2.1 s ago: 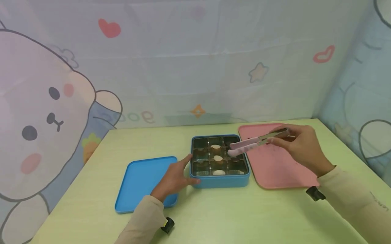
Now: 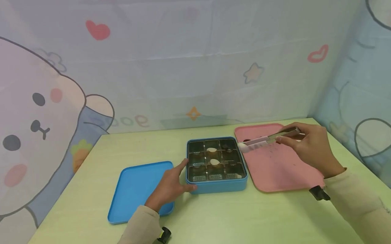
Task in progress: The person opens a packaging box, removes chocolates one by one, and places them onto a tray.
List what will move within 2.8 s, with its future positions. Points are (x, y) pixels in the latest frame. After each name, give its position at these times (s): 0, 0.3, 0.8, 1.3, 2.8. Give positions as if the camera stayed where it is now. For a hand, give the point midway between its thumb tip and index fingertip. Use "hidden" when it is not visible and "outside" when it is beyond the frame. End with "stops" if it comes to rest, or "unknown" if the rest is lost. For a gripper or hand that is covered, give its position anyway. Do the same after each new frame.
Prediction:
pink-tipped metal tongs: hidden (276, 147) (277, 149) (277, 149) (254, 131)

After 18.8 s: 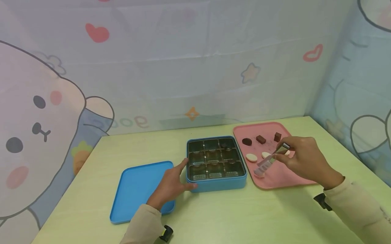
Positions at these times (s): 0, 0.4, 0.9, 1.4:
pink-tipped metal tongs: (272, 159) (273, 159) (274, 156) (274, 142)
right hand: (269, 154) (269, 154) (272, 150) (273, 139)

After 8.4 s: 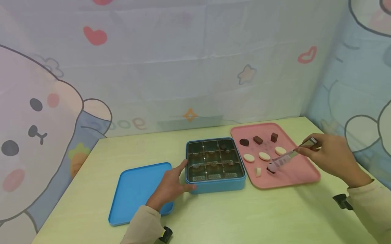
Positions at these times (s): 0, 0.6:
pink-tipped metal tongs: (293, 155) (269, 131)
right hand: (291, 149) (271, 129)

